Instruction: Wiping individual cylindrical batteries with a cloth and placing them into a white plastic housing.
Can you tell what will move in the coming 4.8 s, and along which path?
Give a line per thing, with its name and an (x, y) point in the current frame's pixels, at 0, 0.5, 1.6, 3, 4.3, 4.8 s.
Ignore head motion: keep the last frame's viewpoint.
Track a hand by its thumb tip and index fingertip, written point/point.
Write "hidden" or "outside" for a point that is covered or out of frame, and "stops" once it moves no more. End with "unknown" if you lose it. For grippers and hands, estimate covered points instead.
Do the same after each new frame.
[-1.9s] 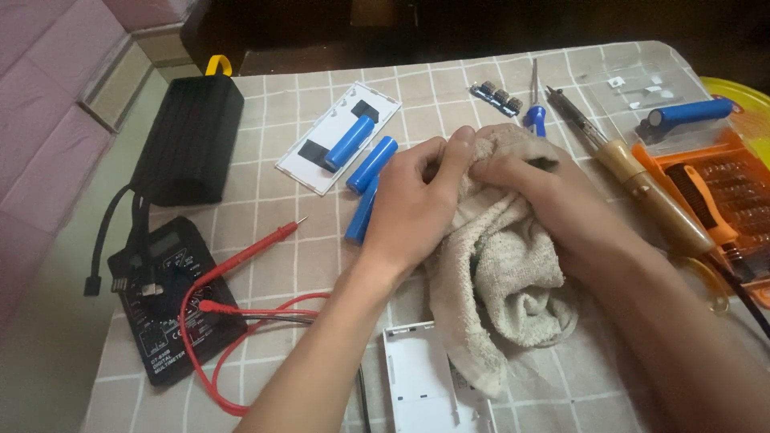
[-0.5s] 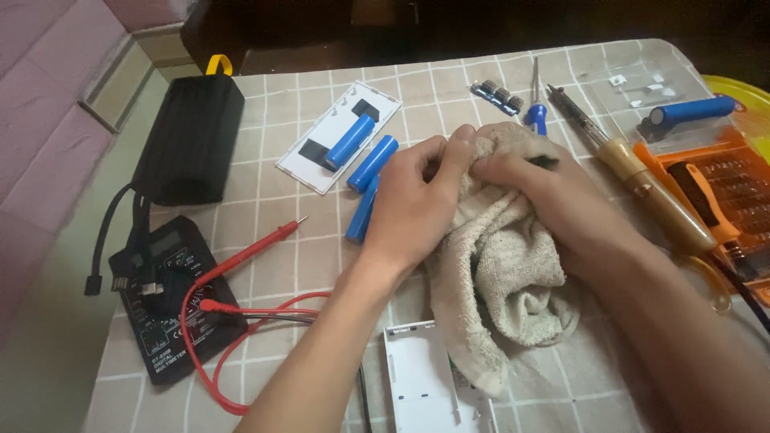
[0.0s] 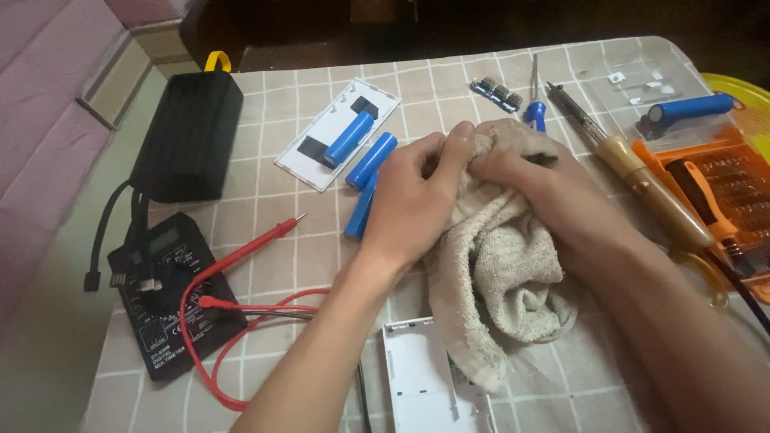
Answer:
left hand: (469, 128)/(455, 186) (465, 124)/(445, 188) (465, 125)/(449, 182) (464, 125)/(444, 181) (467, 126)/(471, 181) (440, 116)/(450, 174)
right hand: (467, 163)/(474, 179) (482, 152)/(478, 158) (475, 150)/(477, 163) (474, 150)/(484, 164) (464, 165)/(472, 176) (475, 161)/(454, 152)

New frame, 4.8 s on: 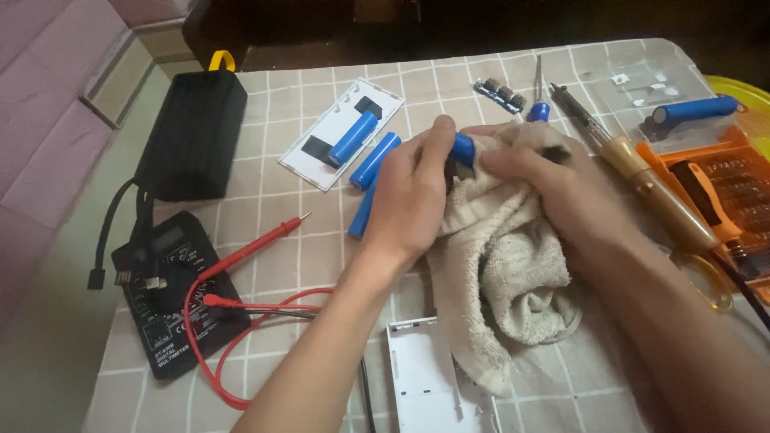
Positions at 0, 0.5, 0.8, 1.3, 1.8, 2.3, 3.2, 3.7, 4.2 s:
blue cylindrical battery: (458, 148) (439, 138) (444, 128) (435, 120) stops
left hand: (444, 117)/(454, 175) (413, 111)/(430, 170) (425, 103)/(441, 145) (455, 106)/(465, 137) (482, 122)/(479, 150) (477, 116)/(469, 162) (475, 112)/(470, 160) (479, 116)/(474, 164) (472, 113)/(474, 158)
right hand: (479, 162)/(458, 153) (483, 147)/(496, 170) (482, 154)/(470, 144) (478, 160)/(485, 166) (467, 177)/(474, 138) (481, 156)/(488, 150) (480, 157)/(475, 147) (484, 142)/(484, 157) (470, 169)/(476, 152)

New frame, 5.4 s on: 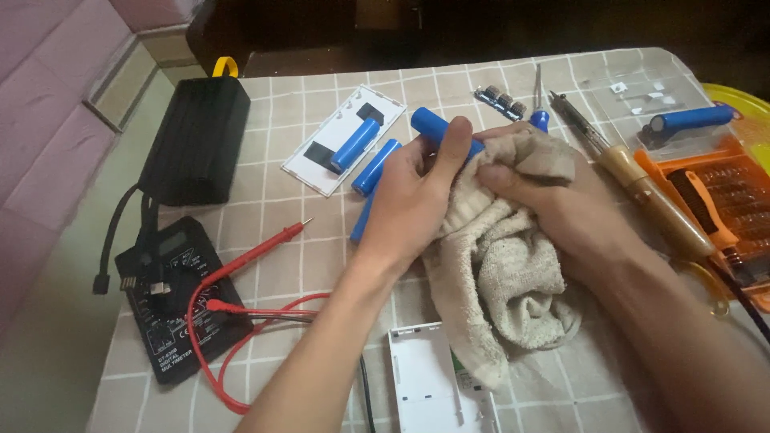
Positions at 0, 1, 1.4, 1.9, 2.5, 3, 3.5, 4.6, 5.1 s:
beige cloth: (504, 255) (505, 250) (513, 236) (512, 229) (501, 249) (505, 246) (508, 248) (501, 258) (504, 253)
blue cylindrical battery: (442, 131) (445, 135) (442, 138) (474, 146) (438, 172) (452, 156) (444, 161) (443, 173) (443, 166)
left hand: (467, 122)/(475, 166) (479, 132)/(485, 171) (471, 147)/(475, 165) (482, 150)/(476, 203) (460, 149)/(469, 165) (446, 133)/(458, 157) (471, 125)/(478, 155) (448, 151)/(449, 172) (459, 149)/(456, 172)
right hand: (476, 173)/(469, 156) (499, 132)/(489, 141) (523, 117)/(515, 128) (533, 119)/(519, 120) (480, 133)/(494, 145) (475, 140)/(487, 141) (475, 135)/(471, 149) (468, 173)/(470, 165) (481, 138)/(474, 152)

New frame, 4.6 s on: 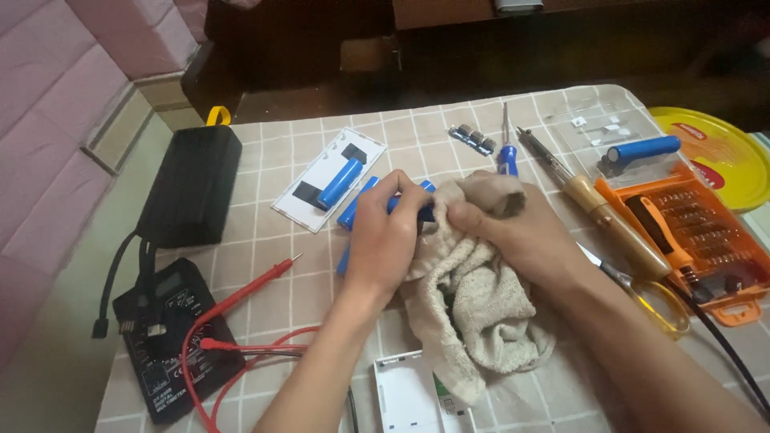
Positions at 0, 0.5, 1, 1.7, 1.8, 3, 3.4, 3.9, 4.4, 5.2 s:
beige cloth: (476, 284) (477, 280) (479, 277) (480, 274) (480, 273) (480, 271) (480, 268) (484, 267) (499, 256) (662, 284)
blue cylindrical battery: (419, 208) (418, 202) (416, 197) (408, 181) (408, 179) (427, 178) (404, 197) (424, 191) (440, 184) (441, 200)
left hand: (422, 188)/(425, 207) (431, 187)/(431, 207) (437, 174)/(429, 193) (424, 171)/(417, 165) (424, 168)/(416, 167) (421, 161)/(425, 168) (425, 164)/(425, 200) (427, 161)/(429, 203) (415, 167)/(421, 204) (450, 214)/(438, 194)
right hand: (440, 208)/(444, 198) (448, 178)/(446, 188) (445, 180)/(447, 193) (452, 190)/(455, 194) (452, 191)/(448, 195) (454, 183)/(458, 193) (466, 184)/(470, 191) (448, 172)/(453, 176) (508, 160)/(492, 185) (711, 166)/(668, 227)

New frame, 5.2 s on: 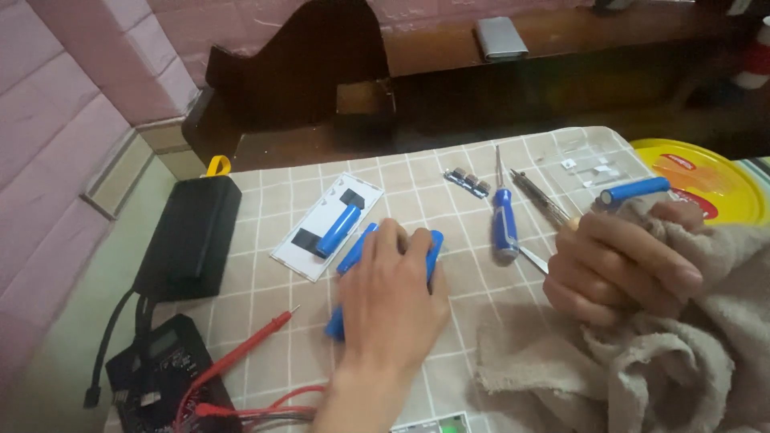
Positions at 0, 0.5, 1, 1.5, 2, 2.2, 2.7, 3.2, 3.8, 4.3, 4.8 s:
beige cloth: (650, 346) (589, 320) (542, 299) (493, 294) (491, 315) (496, 315) (478, 318) (473, 319) (484, 321) stops
white plastic housing: (433, 426) (443, 368) (454, 303) (434, 267) (408, 282) (413, 280) (394, 275) (398, 304) (399, 287) (398, 297) (403, 299)
left hand: (440, 268)/(428, 247) (416, 241)/(419, 235) (422, 224)/(434, 212) (408, 215)/(415, 185) (392, 204)/(409, 196) (394, 195)/(430, 199) (402, 193)/(443, 206) (421, 169)/(454, 190) (407, 200)/(455, 222) (414, 195)/(456, 217) (383, 194)/(407, 205)
right hand: (682, 229)/(649, 290) (437, 423)/(435, 405) (486, 258)/(506, 262) (438, 186)/(433, 181) (423, 205)/(418, 203) (433, 204)/(425, 193) (434, 212)/(428, 203) (433, 214)/(423, 191) (448, 226)/(427, 209) (435, 213)/(444, 220) (446, 230)/(439, 211)

